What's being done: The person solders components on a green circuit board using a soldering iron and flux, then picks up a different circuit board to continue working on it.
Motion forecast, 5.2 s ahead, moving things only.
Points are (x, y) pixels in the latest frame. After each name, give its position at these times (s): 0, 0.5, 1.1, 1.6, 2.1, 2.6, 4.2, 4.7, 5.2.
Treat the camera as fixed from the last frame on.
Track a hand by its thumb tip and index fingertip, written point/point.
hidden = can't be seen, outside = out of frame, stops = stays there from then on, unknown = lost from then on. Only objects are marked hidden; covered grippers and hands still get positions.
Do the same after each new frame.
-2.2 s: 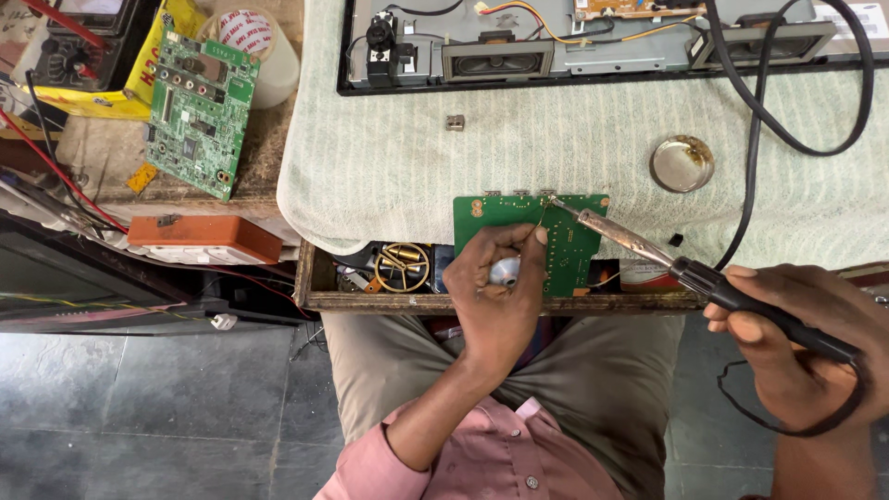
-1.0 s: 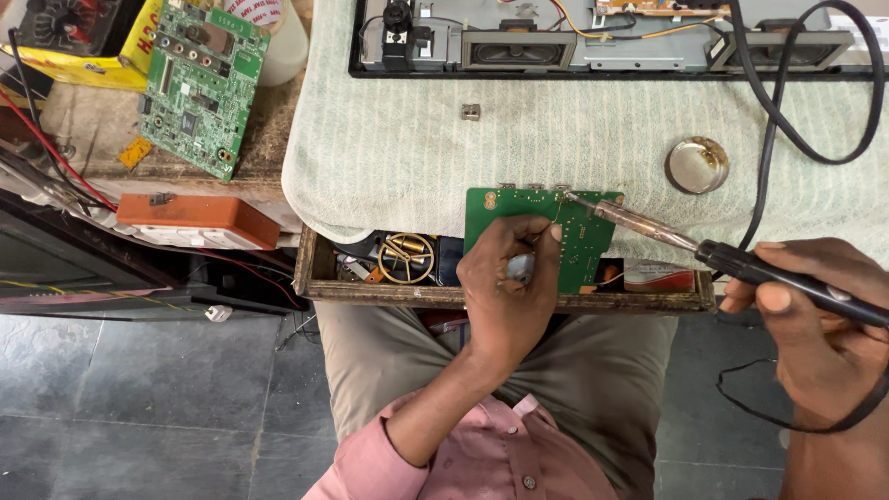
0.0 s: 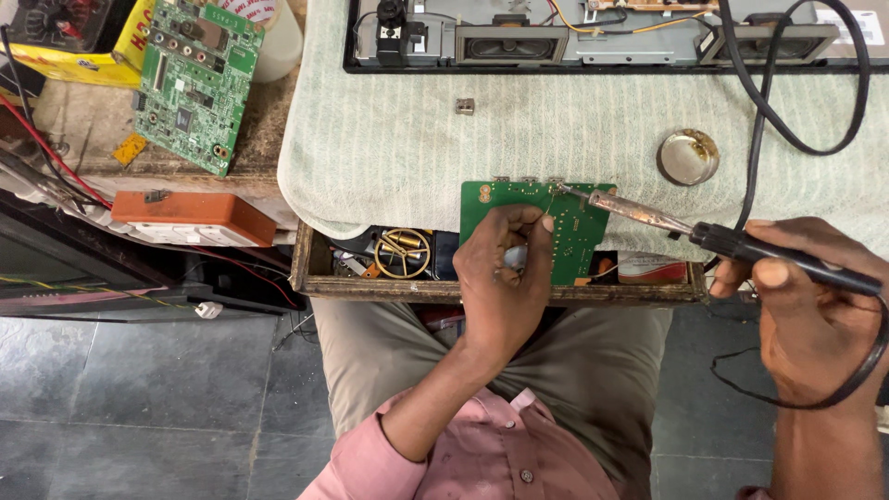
soldering iron with black handle: (720, 239) (714, 254) (713, 251) (716, 260) (718, 262) (721, 263) hidden hidden (870, 301)
small white spool of solder wire: (515, 257) (517, 259) (519, 259) (521, 260) (521, 260) (523, 260) (352, 338) (236, 364) (586, 162)
left hand: (546, 220)/(535, 220) (547, 222)/(538, 223) (550, 220)/(544, 222) (553, 223)/(547, 225) (555, 222)/(549, 224) (558, 224)/(552, 220) (394, 327)/(400, 311) (234, 350)/(230, 346) (643, 157)/(632, 152)
right hand: (763, 261)/(753, 240) (748, 276)/(748, 243) (747, 278)/(740, 247) (738, 282)/(749, 245) (741, 285)/(755, 241) (744, 286)/(757, 246) unknown

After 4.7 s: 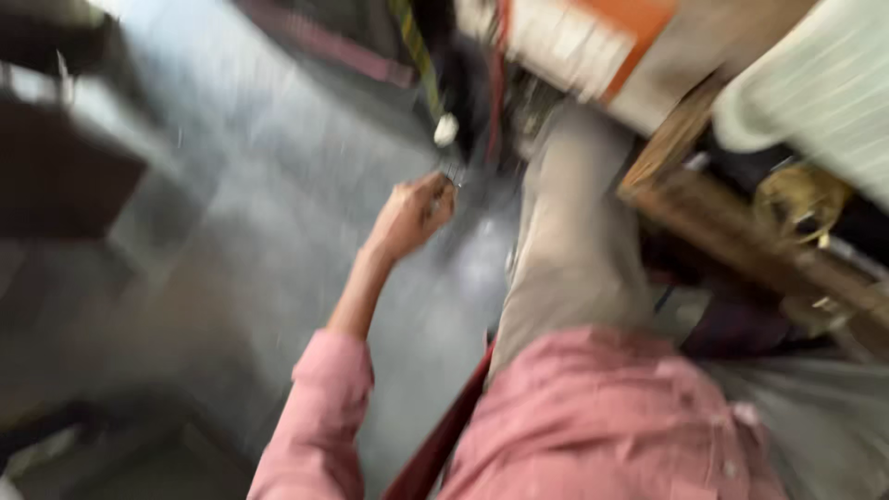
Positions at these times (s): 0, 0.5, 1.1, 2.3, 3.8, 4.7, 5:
small white spool of solder wire: (432, 206) outside outside outside outside outside outside
left hand: (438, 192)/(436, 186) outside outside outside outside outside outside

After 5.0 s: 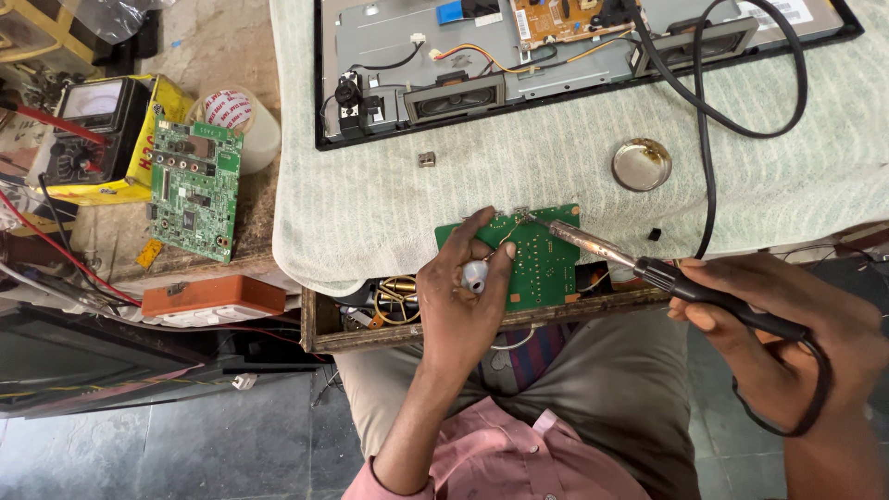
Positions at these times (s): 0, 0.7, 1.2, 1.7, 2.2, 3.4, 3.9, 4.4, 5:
soldering iron with black handle: (661, 275) (662, 277) (660, 283) (647, 303) (637, 341) (606, 341) (585, 352) (561, 354) (556, 353)
small white spool of solder wire: (474, 275) (475, 277) (474, 280) (461, 277) (457, 246) stops
left hand: (508, 250)/(493, 209) (509, 249)/(503, 246) (509, 252)/(501, 247) (493, 250)/(485, 248) (495, 244)/(494, 234) (496, 233)/(492, 226) (503, 231)/(498, 225) stops
right hand: (685, 298)/(692, 256) (688, 303)/(693, 259) (687, 310)/(693, 261) (671, 327)/(682, 288) (664, 374)/(674, 337) (617, 380)/(639, 346) (585, 389)/(614, 362) (538, 398)/(567, 370) (546, 384)/(562, 363)

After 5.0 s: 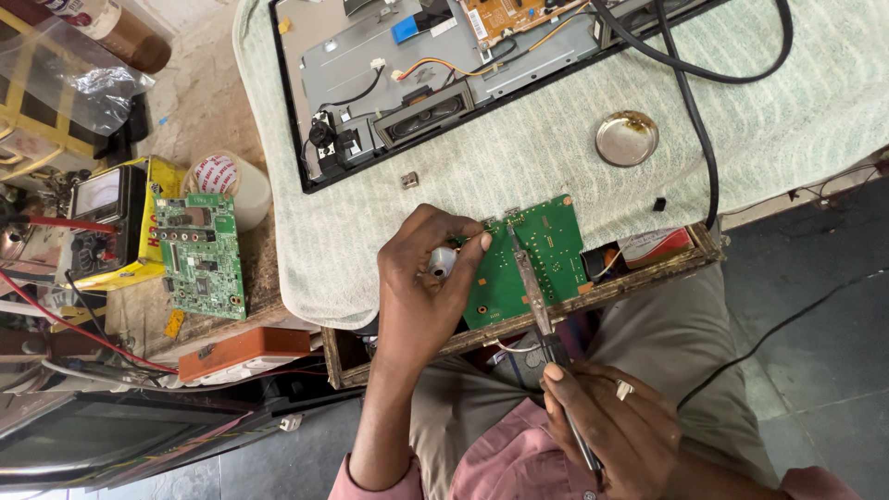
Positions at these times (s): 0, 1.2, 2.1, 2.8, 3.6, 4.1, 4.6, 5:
soldering iron with black handle: (551, 350) (494, 357) (501, 355) (502, 355) (530, 359) (545, 355) (551, 356) (543, 366)
small white spool of solder wire: (440, 262) (438, 258) (438, 257) (438, 259) (449, 267) (458, 270) (458, 275) (439, 288)
left hand: (483, 238)/(478, 233) (481, 240)/(482, 226) (482, 239)/(484, 227) (484, 240)/(485, 226) (484, 247)/(482, 239) (492, 252)/(487, 240) (492, 255)/(489, 243) (476, 270)/(468, 256)
right hand: (547, 383)/(556, 360) (468, 391)/(469, 366) (475, 383)/(482, 361) (475, 383)/(486, 359) (520, 387)/(517, 370) (537, 380)/(537, 361) (544, 380)/(543, 360) (549, 394)/(541, 374)

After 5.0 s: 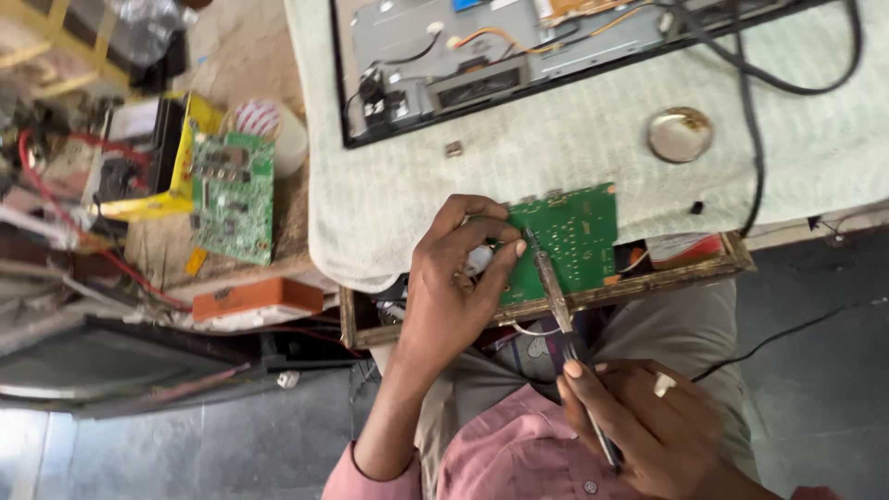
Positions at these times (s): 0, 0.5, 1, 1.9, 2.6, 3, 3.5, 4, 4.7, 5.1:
soldering iron with black handle: (572, 350) (563, 376) (600, 343) (709, 305) (685, 306) (675, 305) (658, 315) (635, 324) (595, 333) (587, 334)
small white spool of solder wire: (478, 260) (286, 456) (296, 425) (534, 243) (529, 238) (527, 238) (531, 238) (529, 239) (524, 226) (522, 227)
left hand: (517, 246)/(511, 231) (315, 449)/(313, 443) (303, 394)/(304, 397) (569, 220)/(568, 212) (565, 210)/(562, 203) (564, 210)/(561, 205) (566, 209)/(564, 203) (571, 215)/(569, 207) (568, 209)/(566, 202) (564, 207)/(562, 201)
right hand: (574, 379)/(572, 356) (594, 397)/(583, 378) (603, 407)/(585, 364) (717, 339)/(745, 307) (690, 341)/(716, 305) (681, 339)/(705, 308) (654, 343)/(678, 315) (607, 350)/(627, 331) (612, 387)/(584, 337) (603, 385)/(571, 338)

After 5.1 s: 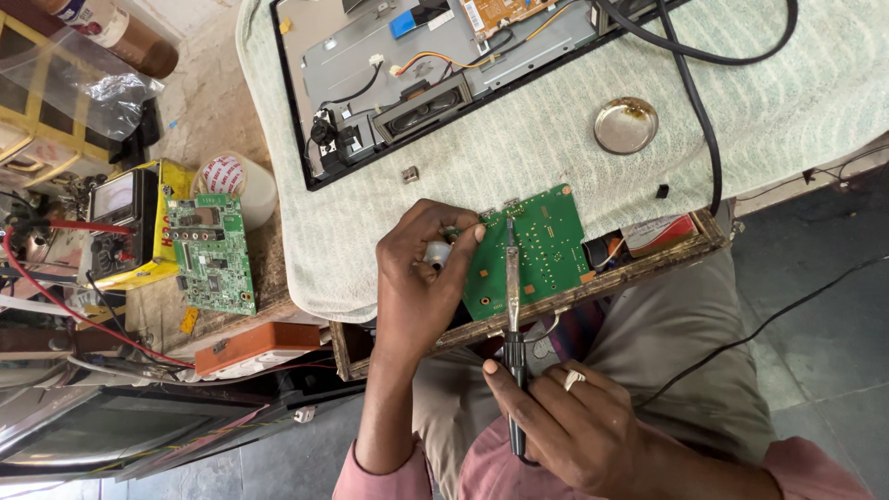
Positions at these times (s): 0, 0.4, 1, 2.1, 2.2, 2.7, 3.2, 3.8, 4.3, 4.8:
soldering iron with black handle: (514, 351) (504, 349) (471, 334) (483, 337) (487, 332) (514, 359) (838, 185) (765, 245) (626, 305) (657, 282)
small white spool of solder wire: (438, 256) (434, 256) (428, 241) (430, 242) (432, 242) (426, 272) (434, 303) (467, 304) (429, 291) hidden
left hand: (475, 230)/(473, 225) (475, 231)/(471, 224) (468, 223)/(471, 209) (470, 227)/(468, 202) (474, 226)/(471, 200) (460, 262)/(453, 238) (468, 290)/(453, 264) (491, 275)/(470, 254) (463, 254)/(420, 240) (461, 265)/(433, 253)
right hand: (537, 399)/(495, 360) (488, 380)/(481, 351) (438, 378)/(445, 338) (449, 376)/(460, 337) (452, 369)/(463, 332) (485, 397)/(493, 357) outside/(856, 215) (819, 294)/(806, 237) (637, 344)/(654, 305) (664, 315)/(693, 287)

